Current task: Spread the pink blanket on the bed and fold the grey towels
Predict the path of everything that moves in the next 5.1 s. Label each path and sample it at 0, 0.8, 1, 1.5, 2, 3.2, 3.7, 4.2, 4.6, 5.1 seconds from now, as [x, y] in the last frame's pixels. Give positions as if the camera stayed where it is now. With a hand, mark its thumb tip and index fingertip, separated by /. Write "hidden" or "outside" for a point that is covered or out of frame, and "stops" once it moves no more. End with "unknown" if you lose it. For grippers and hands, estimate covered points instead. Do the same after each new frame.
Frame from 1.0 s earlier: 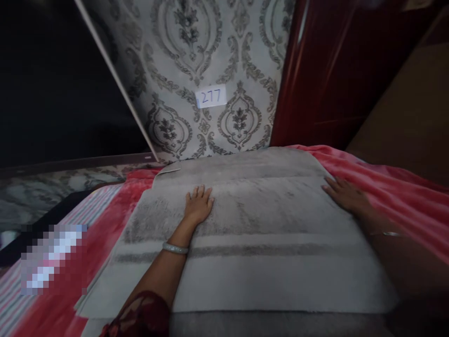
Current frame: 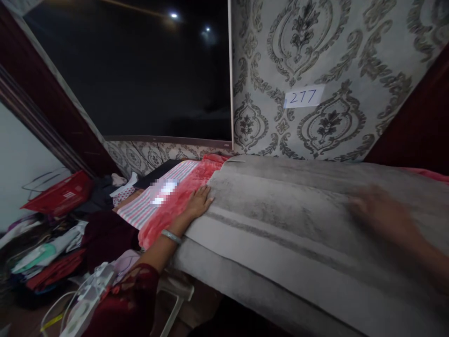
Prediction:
left hand: [212, 198]/[210, 188] [211, 200]/[211, 191] [210, 199]/[210, 190] [245, 199]/[245, 188] [244, 198]/[245, 187] [237, 191]/[236, 182] [239, 196]/[236, 186] [223, 195]/[224, 186] [207, 215]/[203, 203] [207, 216]/[204, 204]
right hand: [352, 200]/[347, 187] [278, 188]/[278, 181] [309, 189]/[313, 184] [283, 204]/[281, 193] outside [277, 211]/[272, 195] [302, 193]/[302, 185] [342, 202]/[341, 196] [208, 212]/[201, 201] [241, 181]/[241, 175]

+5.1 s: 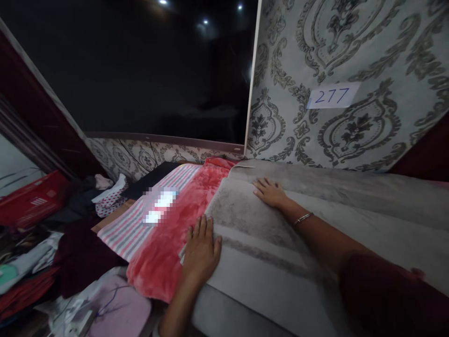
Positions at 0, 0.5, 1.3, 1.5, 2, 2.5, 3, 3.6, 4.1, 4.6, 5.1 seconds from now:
left hand: [218, 237]/[212, 220] [217, 238]/[212, 220] [216, 233]/[210, 216] [214, 232]/[208, 215] [283, 207]/[278, 193] [279, 207]/[275, 194] [285, 210]/[278, 196] [283, 210]/[280, 200] [259, 213]/[253, 199] [253, 217]/[247, 201] [254, 216]/[247, 201]
right hand: [254, 190]/[252, 183] [228, 196]/[224, 187] [350, 211]/[346, 199] [442, 230]/[446, 225] [324, 228]/[315, 210] outside outside outside [291, 261]/[279, 231] [351, 250]/[346, 227] unknown

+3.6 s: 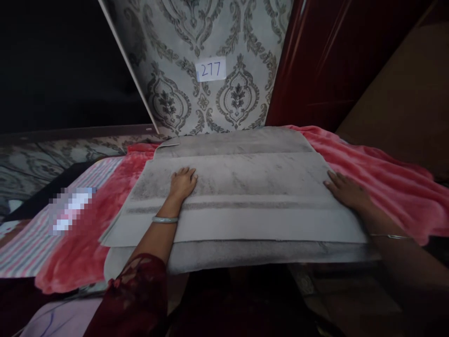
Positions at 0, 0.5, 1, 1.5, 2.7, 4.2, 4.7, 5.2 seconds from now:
left hand: [195, 177]/[195, 170] [175, 185]/[172, 176] [173, 190]/[169, 180] [173, 189]/[169, 179] [197, 167]/[195, 160] [147, 170]/[151, 170] [148, 169]/[152, 173] [147, 170]/[147, 174]
right hand: [328, 181]/[331, 173] [195, 209]/[190, 192] [237, 186]/[237, 174] unknown

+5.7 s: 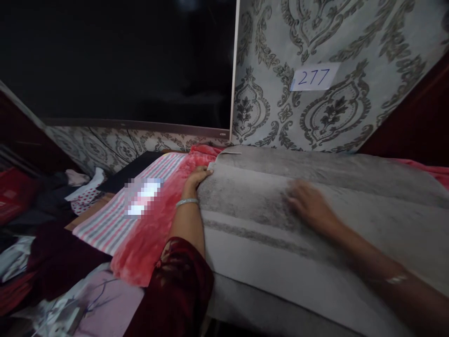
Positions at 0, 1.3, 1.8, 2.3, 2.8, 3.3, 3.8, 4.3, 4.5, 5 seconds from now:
left hand: [213, 169]/[210, 174] [229, 163]/[224, 154] [242, 175]/[241, 165] [244, 173]/[240, 165] [229, 179]/[221, 169] [259, 181]/[246, 172] [311, 224]/[306, 205] [215, 196]/[210, 186] [214, 195]/[209, 185] [213, 192]/[210, 182]
right hand: [291, 198]/[289, 185] [321, 203]/[317, 187] [428, 209]/[426, 198] outside [343, 221]/[333, 204] [344, 223]/[333, 205] [349, 224]/[334, 206] [331, 215]/[322, 203] [265, 219]/[256, 201] [362, 221]/[351, 205]

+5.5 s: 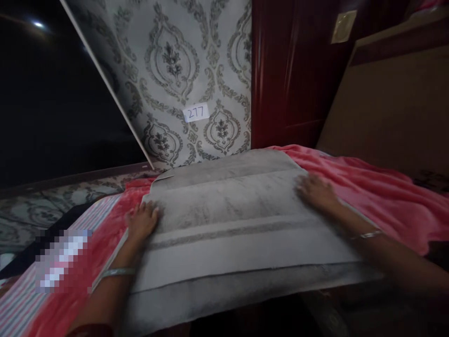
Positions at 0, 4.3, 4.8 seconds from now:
grey towel: [232, 218] [229, 220] [237, 230]
left hand: [158, 208]/[154, 200] [134, 231]/[136, 232] [139, 223]/[147, 216]

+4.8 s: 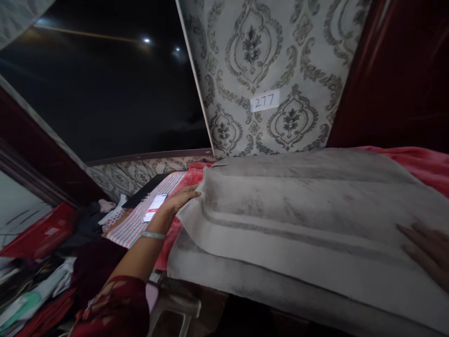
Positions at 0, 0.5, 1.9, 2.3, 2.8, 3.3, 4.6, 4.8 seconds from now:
grey towel: [305, 229] hidden [349, 233] [344, 230] [345, 225] [344, 224] [360, 231] [358, 230]

